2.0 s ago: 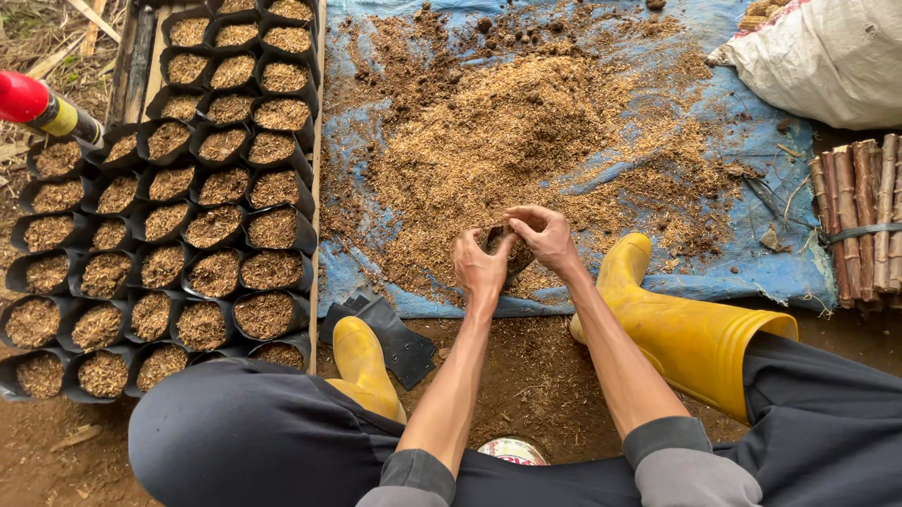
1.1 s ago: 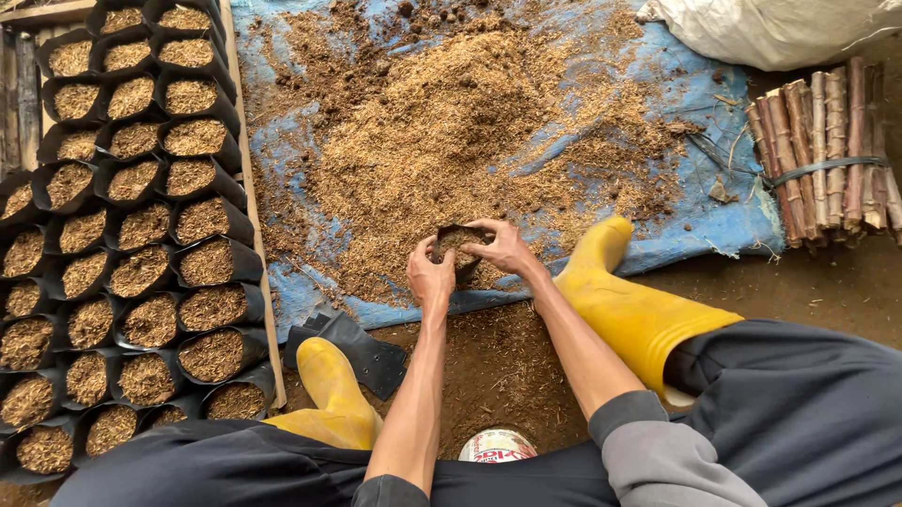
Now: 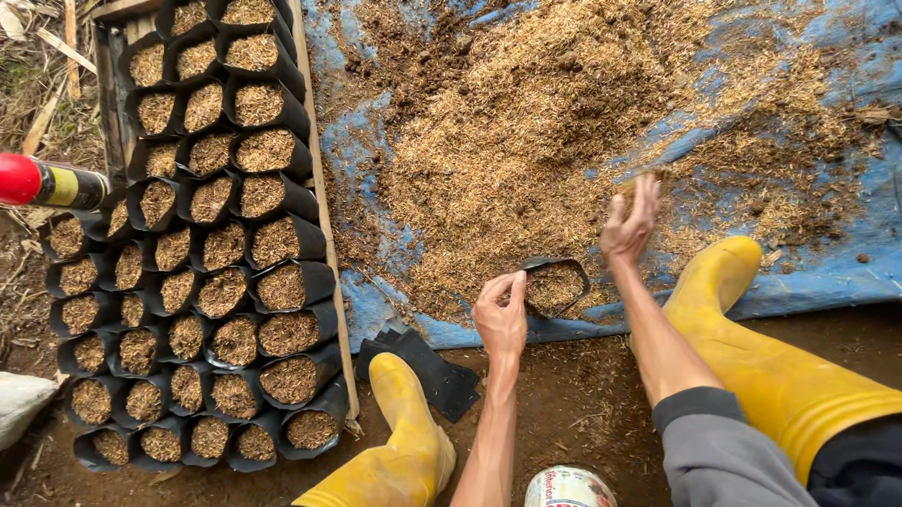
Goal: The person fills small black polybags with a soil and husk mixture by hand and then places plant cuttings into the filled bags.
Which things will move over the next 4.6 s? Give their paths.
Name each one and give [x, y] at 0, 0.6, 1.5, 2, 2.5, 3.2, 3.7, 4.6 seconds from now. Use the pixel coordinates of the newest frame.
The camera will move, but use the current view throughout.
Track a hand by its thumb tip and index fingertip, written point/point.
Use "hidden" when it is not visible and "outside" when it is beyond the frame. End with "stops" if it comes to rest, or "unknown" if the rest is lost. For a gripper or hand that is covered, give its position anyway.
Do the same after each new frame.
small black polybag: [554, 286] [551, 287] [554, 287] [549, 296] [541, 307] [547, 305] [548, 292] [537, 288]
left hand: [519, 277]/[519, 274] [523, 282]/[518, 281] [529, 272]/[523, 272] [533, 269]/[528, 269] [520, 273]/[521, 269] [519, 279]/[517, 282] [538, 295]/[513, 280] [512, 296]/[512, 314]
right hand: [624, 194]/[641, 175] [540, 222]/[553, 209] [582, 203]/[572, 206] [574, 238]/[558, 243] [525, 278]/[519, 281] [546, 305]/[560, 273] [541, 293]/[565, 263] [567, 210]/[567, 207]

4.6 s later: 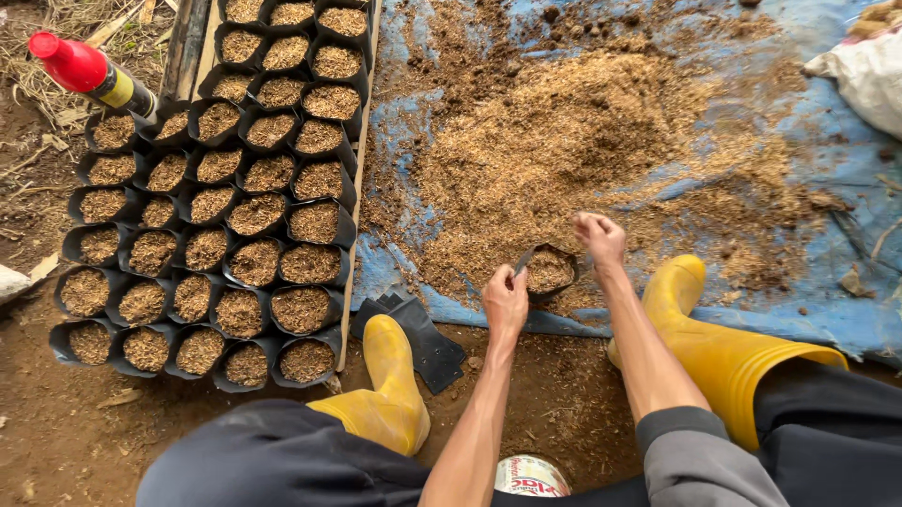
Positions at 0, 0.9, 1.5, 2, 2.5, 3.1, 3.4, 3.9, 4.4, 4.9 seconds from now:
small black polybag: [547, 270] [537, 267] [542, 275] [540, 278] [534, 277] [533, 280] [534, 277] [533, 280] stops
left hand: [524, 273]/[520, 290] [512, 261]/[506, 279] [526, 259]/[524, 255] [524, 251]/[522, 250] [517, 254]/[518, 249] [510, 259]/[515, 251] [508, 260]/[513, 252] [507, 261]/[510, 255] [532, 266]/[512, 262] [522, 274]/[510, 263]
right hand: [581, 215]/[580, 213] [539, 198]/[541, 212] [597, 185]/[576, 188] [567, 214]/[556, 221] [566, 212]/[546, 232] [534, 224]/[520, 232] [564, 217]/[553, 213] [528, 263]/[545, 255] [538, 261]/[544, 250] [536, 266]/[547, 264]

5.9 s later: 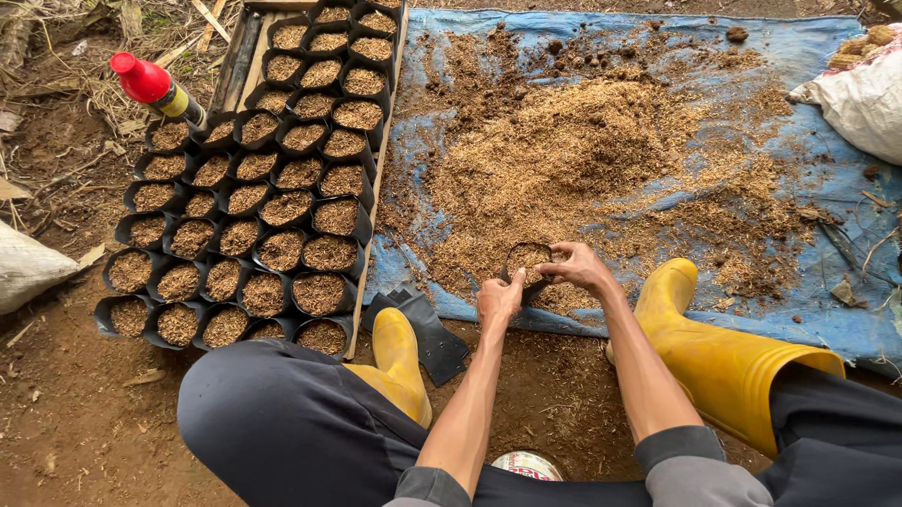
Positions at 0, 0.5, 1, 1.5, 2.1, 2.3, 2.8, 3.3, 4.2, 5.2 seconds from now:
small black polybag: [530, 266] [528, 268] [527, 274] [529, 274] [531, 281] [528, 281] [530, 280] [530, 279] [522, 267] [505, 253]
left hand: [524, 272]/[516, 294] [521, 280]/[514, 290] [514, 267]/[499, 276] [515, 267]/[509, 260] [519, 267]/[516, 261] [517, 270]/[514, 262] [516, 266]/[513, 261] [526, 276]/[507, 267] [502, 264]/[507, 282] [476, 249]/[484, 254]
right hand: [534, 269]/[547, 254] [527, 269]/[546, 262] [526, 270]/[542, 266] [525, 249]/[536, 246] [523, 259]/[527, 254] [522, 261]/[527, 255] [520, 262]/[524, 255] [524, 261]/[531, 251] [512, 226]/[523, 201] [528, 224]/[509, 227]

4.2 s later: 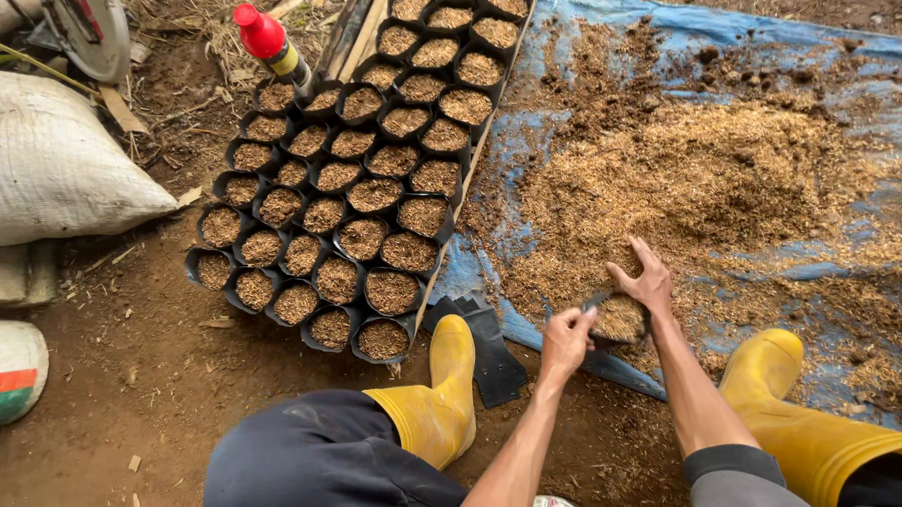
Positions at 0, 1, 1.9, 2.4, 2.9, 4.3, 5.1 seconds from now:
small black polybag: [616, 320] [601, 302] [463, 213] [383, 98] outside outside outside
left hand: [592, 310]/[593, 331] [572, 294]/[576, 298] [356, 262]/[395, 219] [276, 92]/[358, 121] outside outside outside
right hand: [609, 263]/[629, 237] [638, 275]/[612, 271] [493, 168]/[493, 189] [416, 65]/[437, 94] outside/[419, 3] outside outside

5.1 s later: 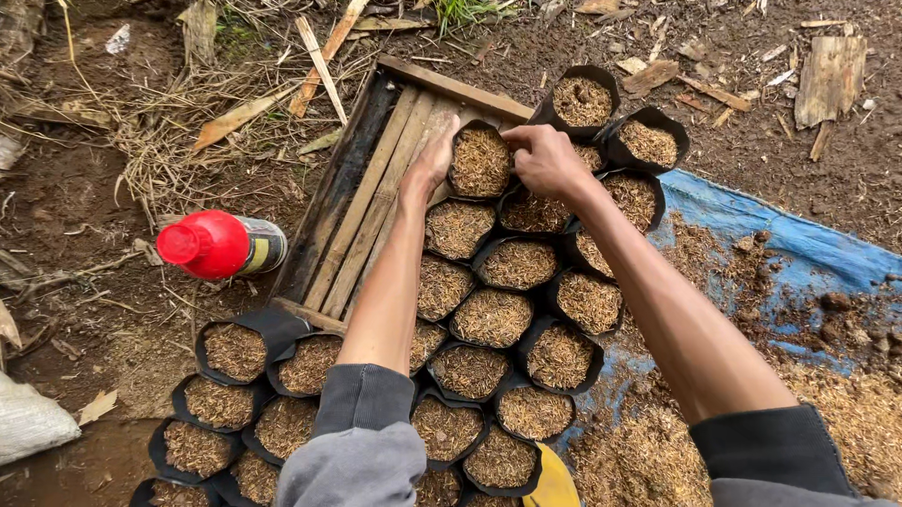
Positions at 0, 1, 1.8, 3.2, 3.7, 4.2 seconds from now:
left hand: [458, 113]/[460, 121] [481, 118]/[478, 128] [460, 93]/[492, 116] [604, 477]/[597, 458] [581, 491]/[576, 482] [552, 473]/[557, 466]
right hand: [522, 159]/[496, 143] [591, 119]/[567, 103] [630, 169]/[616, 151] [841, 459]/[852, 496] [837, 499]/outside unknown

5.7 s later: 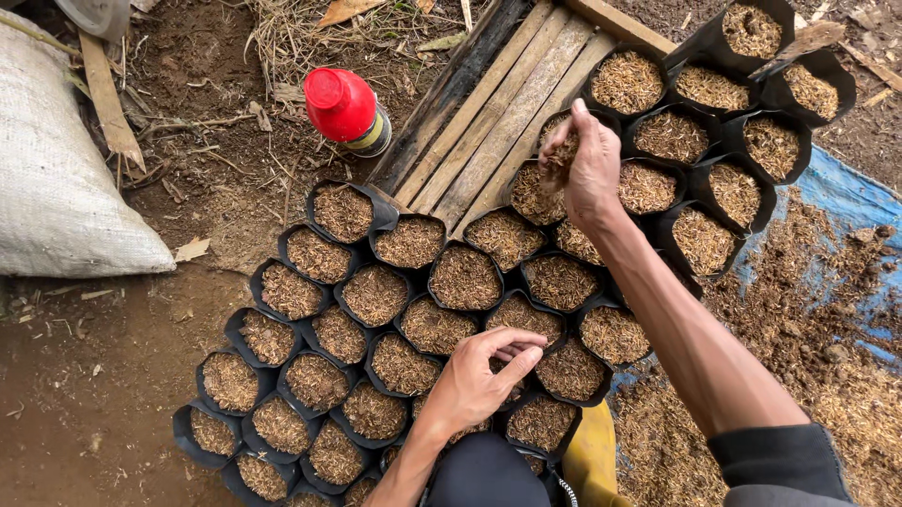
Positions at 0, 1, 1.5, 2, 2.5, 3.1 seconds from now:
left hand: [538, 350]/[546, 341] [561, 191]/[566, 163] [566, 167]/[566, 149] [530, 145]/[540, 139] [523, 190]/[525, 159] [581, 176]/[596, 154]
right hand: [580, 104]/[558, 138] [614, 62]/[594, 93] [642, 66]/[622, 87] [586, 143]/[550, 150] [552, 211]/[545, 206] [642, 264]/[637, 245]

